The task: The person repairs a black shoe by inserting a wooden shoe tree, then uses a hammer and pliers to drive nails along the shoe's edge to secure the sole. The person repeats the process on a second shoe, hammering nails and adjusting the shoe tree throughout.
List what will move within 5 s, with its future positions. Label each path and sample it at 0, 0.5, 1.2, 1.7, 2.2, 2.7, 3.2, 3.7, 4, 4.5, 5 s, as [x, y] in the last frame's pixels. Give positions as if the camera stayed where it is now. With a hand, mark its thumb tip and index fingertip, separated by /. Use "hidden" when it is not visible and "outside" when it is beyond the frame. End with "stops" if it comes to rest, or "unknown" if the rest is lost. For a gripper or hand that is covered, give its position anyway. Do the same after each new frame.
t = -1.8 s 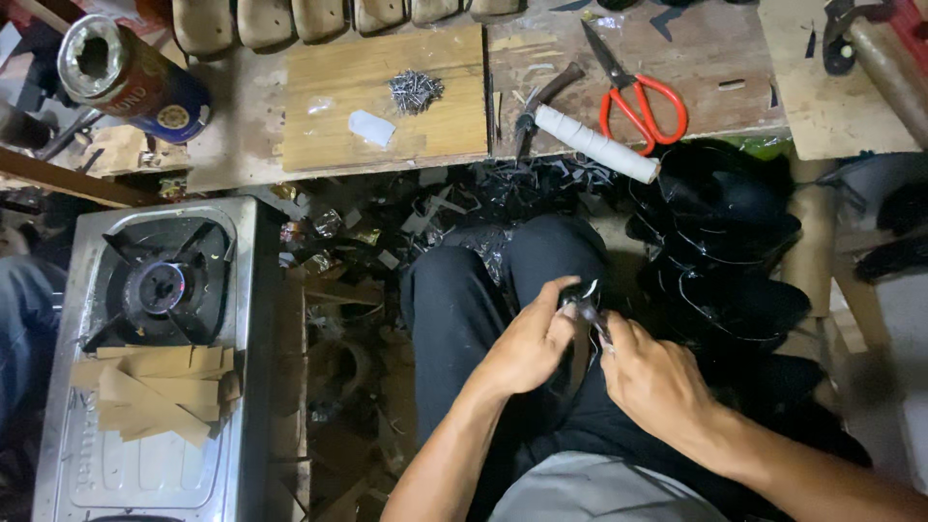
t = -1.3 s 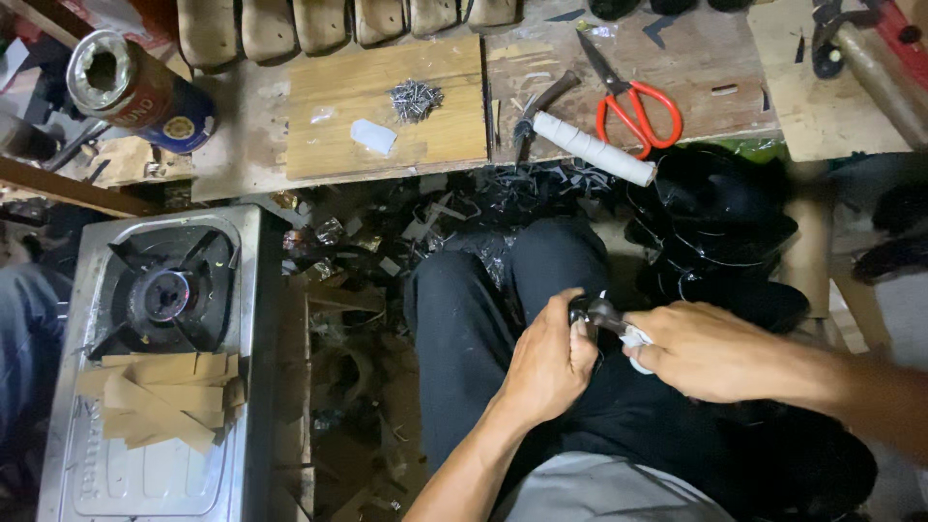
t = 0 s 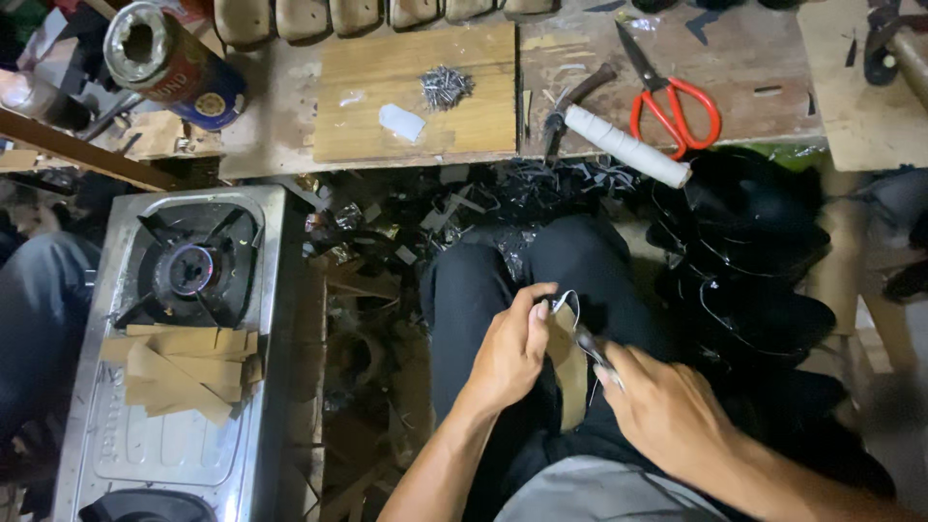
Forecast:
black shoe on a wooden last: [568, 362] [573, 351] [560, 351] [562, 349] [560, 345] [561, 343] [559, 342] [562, 346] [545, 338] [548, 339] [552, 347]
pliers with white-wrapped handles: [605, 365] [626, 429] [626, 429] [626, 429] [626, 429] [626, 429] [626, 429] [626, 429] [626, 429] [617, 411] [668, 355]
hammer with a white-wrapped handle: [612, 141] [603, 122] [608, 316] [618, 308] [631, 344] [635, 315] [693, 295] [616, 91] stops
left hand: [544, 306]/[553, 291] [551, 291]/[559, 268] [503, 259]/[556, 261] [496, 256]/[555, 260] [489, 257]/[556, 256] [487, 261]/[556, 254] [491, 260]/[550, 253] [561, 289]/[543, 271] [523, 284]/[519, 258] [523, 287]/[520, 268] [508, 298]/[525, 271]
right hand: [600, 380]/[601, 355] [610, 178]/[620, 138] [594, 330]/[598, 310] [598, 330]/[604, 317] [603, 336]/[590, 289] [606, 342]/[601, 318] [620, 309]/[624, 311] [612, 120]/[623, 74] [606, 205]/[611, 187] [633, 409]/[616, 389] [684, 367]/[607, 330]

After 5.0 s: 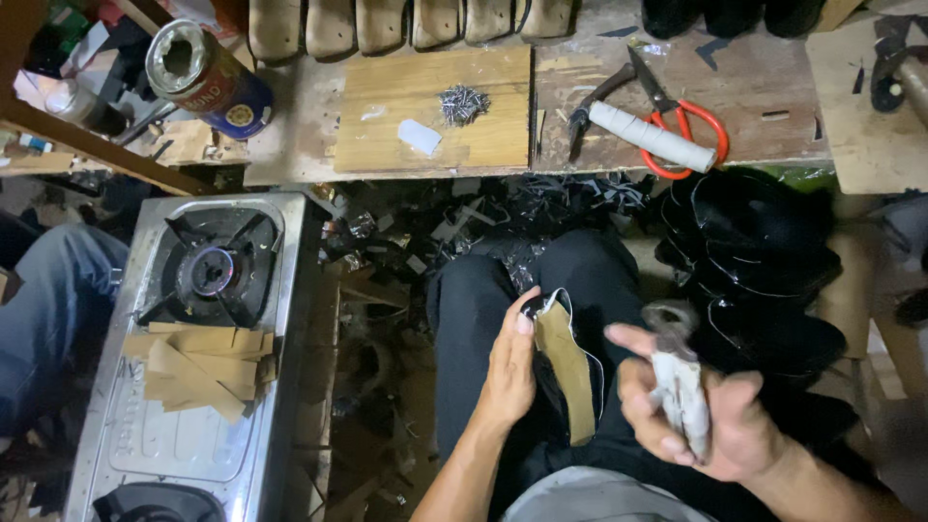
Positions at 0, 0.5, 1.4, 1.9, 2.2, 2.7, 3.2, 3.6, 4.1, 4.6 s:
black shoe on a wooden last: [564, 367] [594, 373] [543, 351] [565, 360] [592, 378] [548, 358] [512, 306] [525, 316] [519, 303] [527, 319]
pliers with white-wrapped handles: [679, 380] [659, 398] [506, 75] [608, 343] [652, 351] [595, 344] [529, 313] [565, 334] [542, 307] [570, 347]
left hand: [523, 318]/[539, 292] [574, 342]/[575, 308] [493, 298]/[515, 289] [553, 341]/[537, 301] [587, 370]/[562, 319] [554, 354]/[525, 303] [479, 293]/[489, 261] [514, 310]/[510, 277] [502, 298]/[508, 262] [526, 314]/[512, 266]
right hand: [694, 391]/[619, 353] [654, 412]/[644, 418] [526, 90]/[517, 61] [621, 365]/[621, 369] [677, 368]/[671, 368] [615, 365]/[585, 310] [564, 318]/[534, 268] [584, 347]/[557, 332] [577, 313]/[531, 263] [591, 352]/[581, 349]

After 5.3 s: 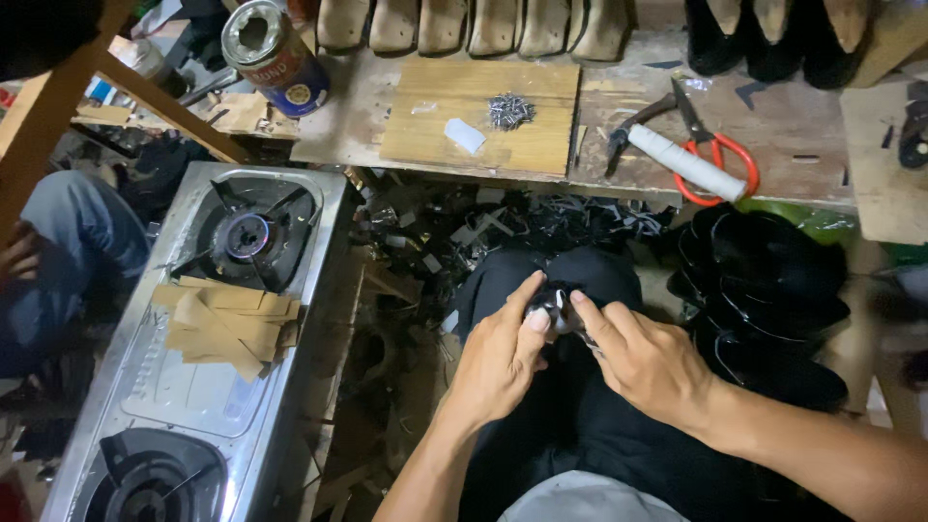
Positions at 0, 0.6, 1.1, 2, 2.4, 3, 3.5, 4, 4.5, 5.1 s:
black shoe on a wooden last: [557, 319] [567, 324] [556, 312] [553, 319] [557, 328] [553, 330] [555, 339] [556, 344] [550, 345] [547, 335]
pliers with white-wrapped handles: [587, 336] [614, 341] [590, 330] [576, 347] [582, 364] [572, 374] [573, 396] [570, 407] [576, 424] [572, 398]
left hand: [543, 317]/[543, 276] [563, 334]/[551, 288] [535, 307]/[536, 280] [527, 317]/[531, 292] [540, 333]/[538, 305] [535, 342]/[531, 320] [541, 360]/[531, 339] [537, 369]/[528, 348] [528, 383]/[522, 353] [521, 368]/[515, 343]
right hand: [602, 345]/[581, 295] [647, 367]/[596, 306] [609, 350]/[569, 290] [589, 361]/[569, 306] [605, 388]/[577, 328] [586, 393]/[572, 335] [579, 415]/[574, 353] [574, 424]/[571, 362] [580, 421]/[561, 432] [569, 408]/[569, 402]

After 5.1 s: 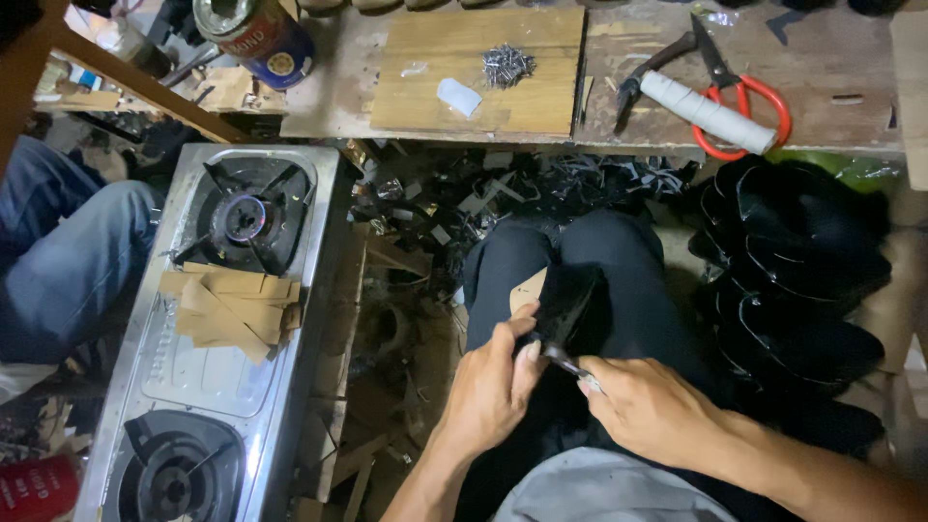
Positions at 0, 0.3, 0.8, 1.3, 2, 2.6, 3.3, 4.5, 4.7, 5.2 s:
black shoe on a wooden last: [558, 313] [551, 316] [549, 313] [545, 311] [528, 345] [579, 321] [584, 326] [584, 327] [584, 327] [577, 333]
pliers with white-wrapped handles: [586, 378] [586, 393] [576, 379] [592, 370] [583, 410] [603, 405] stops
hammer with a white-wrapped handle: [693, 107] [693, 107] [693, 107] [693, 107] [693, 107] [686, 87] [757, 341] [650, 294] [683, 314] [738, 299]
left hand: [531, 349]/[524, 323] [522, 345]/[516, 318] [528, 351]/[520, 325] [514, 325]/[508, 303] [479, 296]/[497, 306] [554, 205]/[594, 238] [559, 213]/[596, 245] [556, 211]/[595, 243] [555, 212]/[592, 242] [532, 228]/[580, 259]
right hand: [583, 388]/[584, 381] [574, 400]/[577, 415] [570, 390]/[571, 390] [582, 381]/[578, 377] [572, 415]/[582, 398] [674, 105]/[682, 65] [733, 340]/[709, 323] [644, 323]/[650, 312] [656, 322]/[655, 309] [721, 309]/[707, 274]

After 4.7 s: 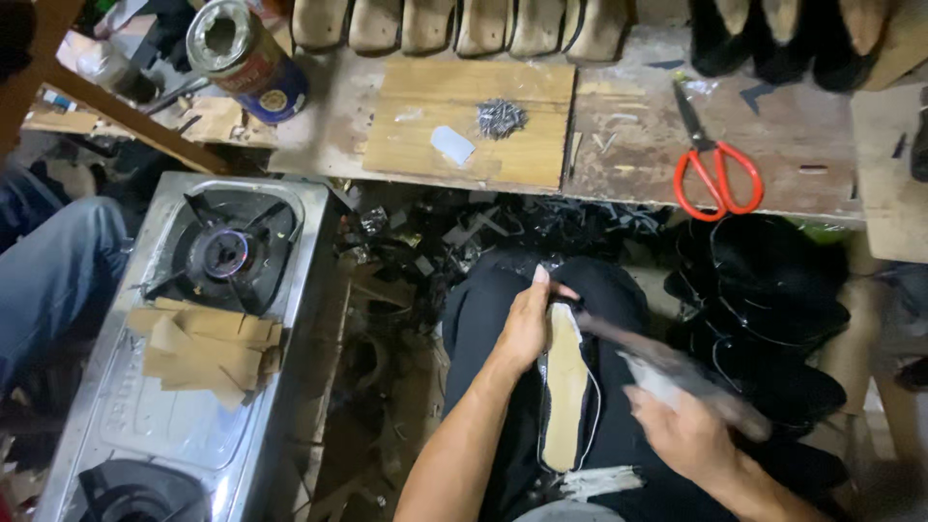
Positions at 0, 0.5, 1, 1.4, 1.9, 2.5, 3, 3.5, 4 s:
black shoe on a wooden last: [566, 386] [560, 397] [535, 408] [517, 407] [519, 400] [520, 396] [591, 396] [560, 408] [543, 411]
pliers with white-wrapped handles: [592, 483] [592, 483] [592, 483] [592, 483] [592, 483] [582, 477] [609, 488] [664, 510] [664, 510]
hammer with a white-wrapped handle: [660, 384] [711, 376] [620, 395] [640, 414] [645, 192] [660, 186] stops
left hand: [539, 273]/[573, 300] [518, 292]/[563, 323] [474, 320]/[527, 350] [452, 329]/[500, 352] [448, 321]/[496, 340] [446, 317]/[496, 328] [473, 270]/[518, 280] [475, 284]/[521, 317] [459, 274]/[503, 301]
right hand: [635, 390]/[633, 375] [695, 385]/[682, 346] [611, 414]/[609, 399] [627, 419]/[614, 379] [645, 215]/[653, 170] [608, 489]/[587, 462] [678, 429]/[608, 397] [587, 492]/[612, 441] outside/[618, 467]

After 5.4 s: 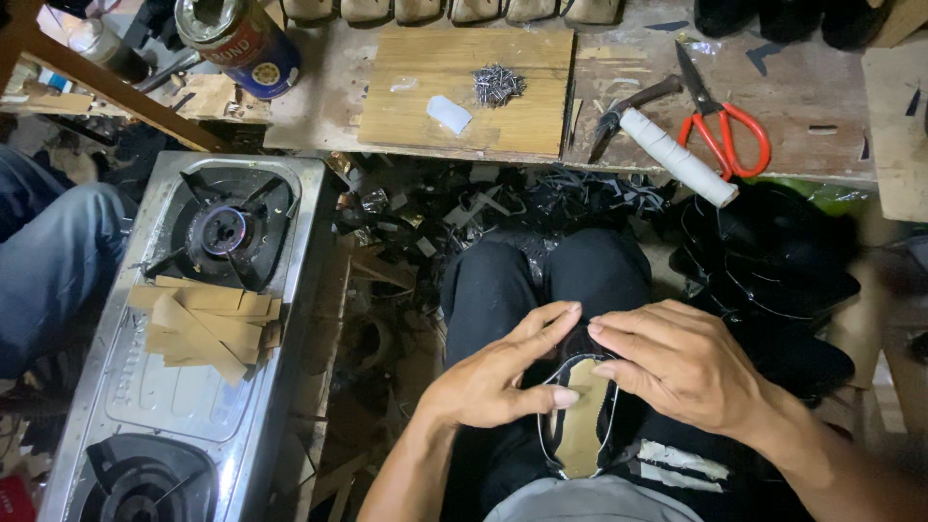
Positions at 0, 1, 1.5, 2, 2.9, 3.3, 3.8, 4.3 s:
black shoe on a wooden last: [580, 406] [584, 401] [579, 400] [578, 398] [552, 384] [576, 396] [582, 385] [559, 375]
pliers with white-wrapped handles: [671, 465] [671, 465] [671, 465] [671, 465] [658, 474] [650, 419] [631, 362] [611, 124]
left hand: [566, 406]/[576, 312] [573, 348]/[582, 304] [564, 331]/[580, 305] [555, 327]/[573, 303] [552, 345]/[526, 287] [585, 366]/[551, 296] [587, 358]/[554, 291] [559, 335]/[528, 280]
right hand: [599, 375]/[599, 332] [610, 354]/[604, 328] [602, 338]/[603, 321] [607, 347]/[600, 321] [656, 493]/[639, 460] [648, 440]/[642, 419] [622, 373]/[628, 387] [615, 162]/[626, 152]

